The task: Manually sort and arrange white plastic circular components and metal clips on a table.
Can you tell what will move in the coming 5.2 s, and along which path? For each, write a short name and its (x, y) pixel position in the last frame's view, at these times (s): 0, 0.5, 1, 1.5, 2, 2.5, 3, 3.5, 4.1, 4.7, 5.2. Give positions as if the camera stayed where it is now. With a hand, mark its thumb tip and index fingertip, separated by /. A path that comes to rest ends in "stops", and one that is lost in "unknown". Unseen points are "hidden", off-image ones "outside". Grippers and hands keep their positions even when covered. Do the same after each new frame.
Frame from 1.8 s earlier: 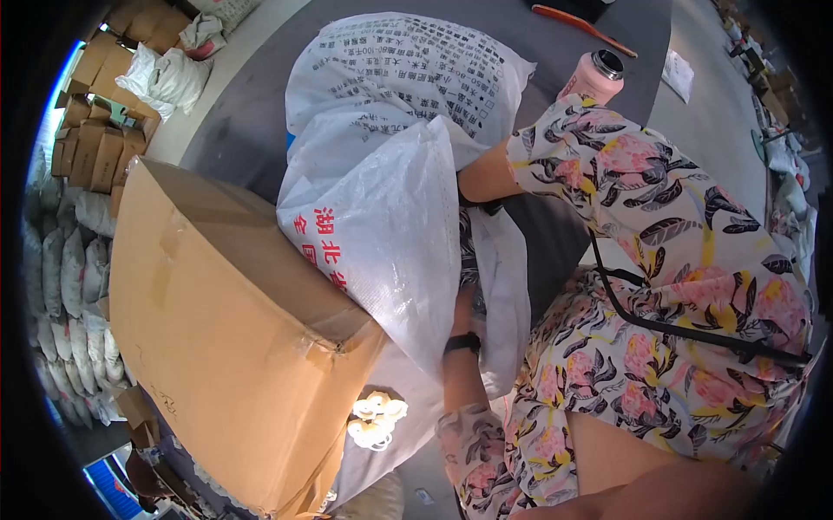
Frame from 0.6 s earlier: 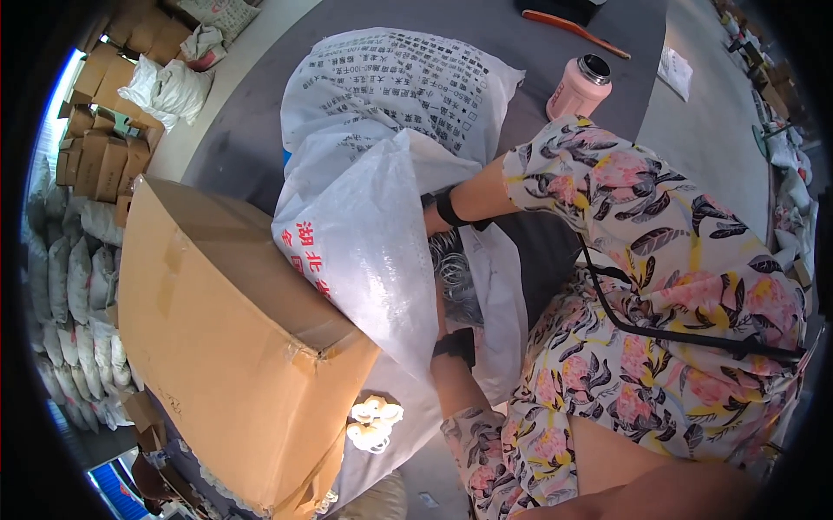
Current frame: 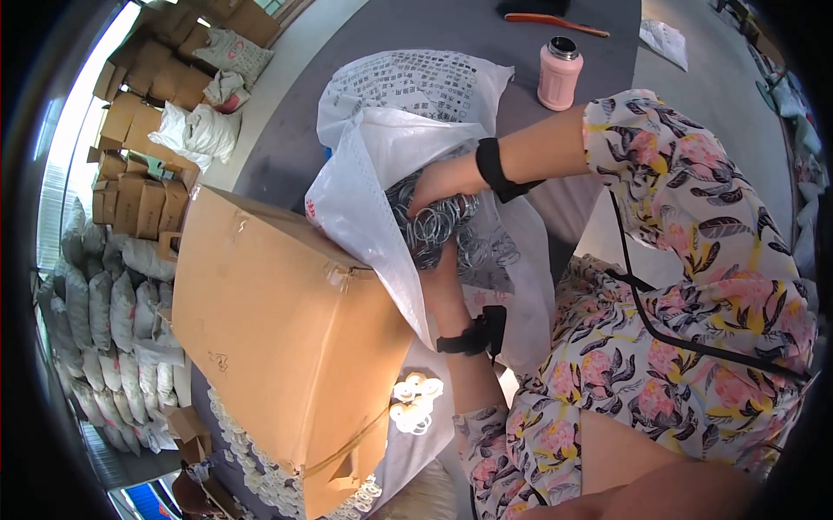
tangled bunch of metal springs: (440, 226) (475, 256) (492, 319) (423, 491) (332, 444) (311, 412) stops
left hand: (450, 234)/(417, 238) (495, 276)/(451, 278) (530, 375)/(477, 389) outside (327, 479)/(305, 474) (284, 445)/(268, 431) (286, 482)/(286, 478) (305, 499)/(311, 497) (315, 499)/(313, 493) (319, 496)/(314, 495) (315, 483)/(313, 482)
right hand: (421, 226)/(417, 220) (454, 253)/(470, 245) (476, 357)/(474, 340) outside/(396, 517) (304, 462)/(310, 455) (294, 423)/(284, 410) (290, 481)/(296, 476) (312, 507)/(313, 502) (319, 495)/(322, 485) (321, 495)/(324, 488) (324, 490)/(326, 485)

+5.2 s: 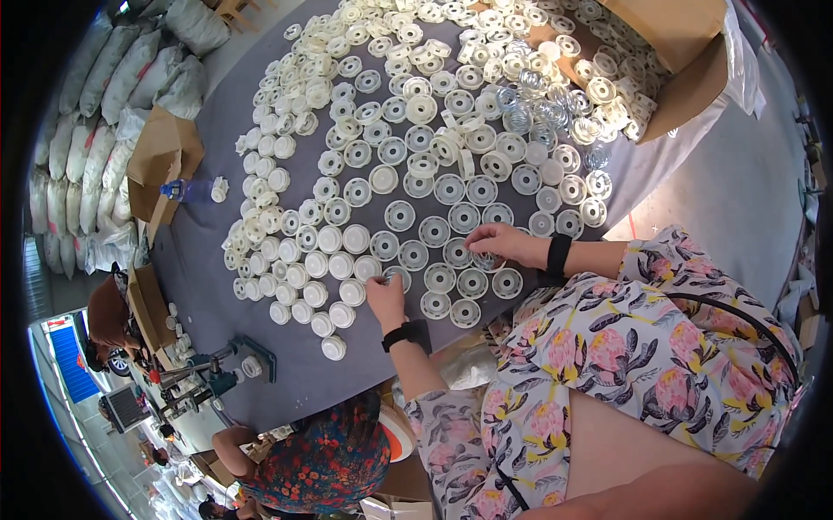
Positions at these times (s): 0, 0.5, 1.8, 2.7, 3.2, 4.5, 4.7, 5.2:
metal coil spring: hidden hidden hidden (468, 271) (433, 257) (393, 247) stops
metal coil spring: hidden hidden hidden hidden hidden (479, 242) (407, 225) (405, 220)
left hand: (395, 275)/(382, 277) (412, 276)/(391, 271) (475, 284)/(450, 275) (449, 277)/(454, 270) (450, 260)/(425, 247) (473, 254)/(459, 233) (419, 232)/(398, 225) (504, 261)/(494, 240)
right hand: (469, 248)/(466, 248) (471, 241)/(465, 243) (468, 245)/(461, 244) (483, 276)/(468, 255) (483, 246)/(478, 231) (482, 236)/(477, 233) (491, 226)/(486, 230) (495, 223)/(490, 242)

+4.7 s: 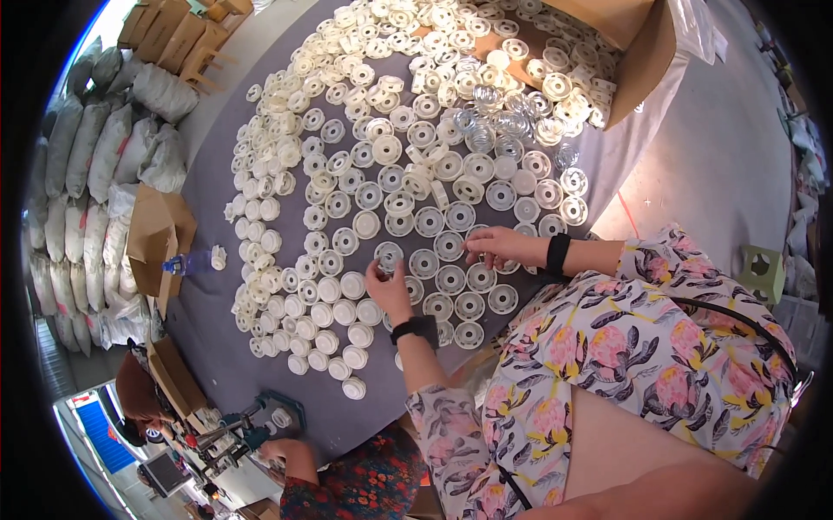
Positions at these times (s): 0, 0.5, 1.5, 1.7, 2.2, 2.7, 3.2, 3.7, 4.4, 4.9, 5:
metal coil spring: hidden (477, 271) (419, 267) (418, 267) (406, 275) stops
metal coil spring: hidden hidden hidden hidden hidden hidden hidden (614, 165) (582, 192) (550, 210) (536, 217)
left hand: (402, 263)/(381, 260) (488, 278)/(475, 259) (425, 271)/(413, 266) (420, 270)/(399, 267) (446, 325)/(412, 312) (442, 322)/(417, 319) (478, 286)/(464, 276) (568, 195)/(567, 179) (561, 204)/(549, 199) (557, 222)/(541, 210) (548, 224)/(533, 207)
right hand: (468, 246)/(466, 250) (471, 242)/(470, 262) (475, 243)/(469, 253) (482, 242)/(479, 253) (485, 235)/(481, 246) (568, 146)/(566, 129) (591, 164)/(591, 135) (615, 178)/(616, 152) (586, 205)/(579, 179) (569, 222)/(557, 194) (572, 214)/(561, 188)

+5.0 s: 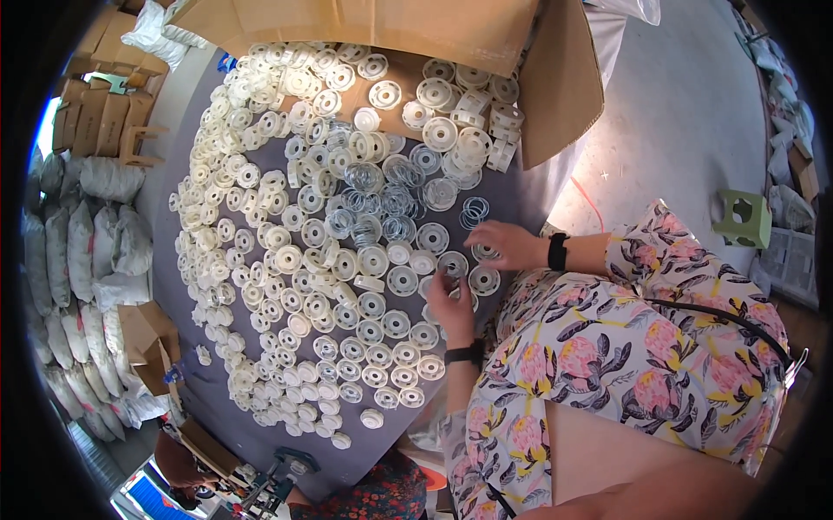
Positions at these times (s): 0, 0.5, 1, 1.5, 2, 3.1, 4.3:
small cluster of metal springs: (474, 213) (470, 213) (452, 282) (412, 358) (393, 349) (399, 369) (399, 386)
left hand: (463, 281)/(446, 268) (466, 281)/(454, 268) (460, 296)/(440, 274) (416, 367)/(411, 366) (382, 376)/(362, 379) (417, 364)/(390, 357) (390, 383)/(408, 380)
right hand: (483, 271)/(467, 248) (477, 230)/(461, 209) (455, 279)/(452, 279) (407, 347)/(412, 340) (388, 359)/(392, 339) (389, 355)/(394, 348) (408, 382)/(385, 381)

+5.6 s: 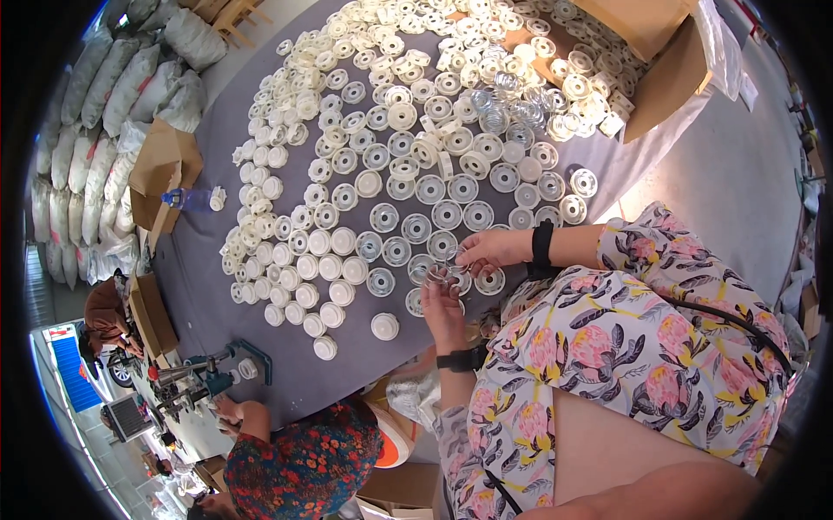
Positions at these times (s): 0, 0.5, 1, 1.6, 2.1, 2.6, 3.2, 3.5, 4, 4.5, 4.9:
interlocked stack of metal springs: hidden hidden hidden hidden (535, 116) (534, 104) (511, 217) (502, 237) (490, 281) (492, 282) (479, 268)
left hand: (428, 284)/(430, 272) (423, 296)/(451, 303) (460, 292)/(481, 298) (471, 279)/(447, 287) (459, 281)/(448, 283) (477, 265)/(469, 266) (498, 229)/(479, 209) (494, 248)/(469, 224) (474, 277)/(473, 269) (470, 282)/(489, 292) (472, 279)/(472, 274)
right hand: (459, 261)/(459, 264) (452, 274)/(448, 267) (440, 276)/(432, 270) (446, 248)/(447, 238) (506, 153)/(499, 134) (532, 112)/(530, 94) (504, 197)/(495, 208) (496, 222)/(489, 231) (509, 290)/(491, 271) (504, 275)/(490, 274) (498, 273)/(475, 264)

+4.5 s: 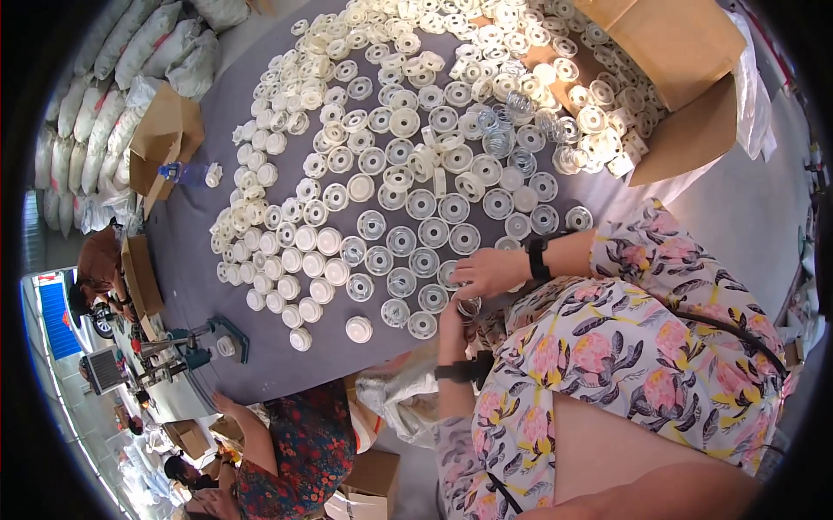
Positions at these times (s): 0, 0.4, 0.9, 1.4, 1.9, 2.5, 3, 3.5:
interlocked stack of metal springs: (467, 299) (456, 286) (456, 298) (449, 300) (468, 256) (484, 289) (480, 260) (492, 263)
left hand: (445, 295)/(463, 307) (448, 296)/(448, 290) (424, 305)/(445, 302) (426, 303)/(450, 305) (431, 343)/(466, 363) (455, 321)/(430, 320) (452, 320)/(459, 323) (426, 316)/(411, 317)
right hand: (480, 295)/(466, 293) (475, 294)/(452, 281) (470, 305)/(447, 294) (467, 293)/(449, 290) (475, 269)/(458, 260) (464, 293)/(467, 289) (474, 280)/(473, 265) (483, 276)/(486, 269)

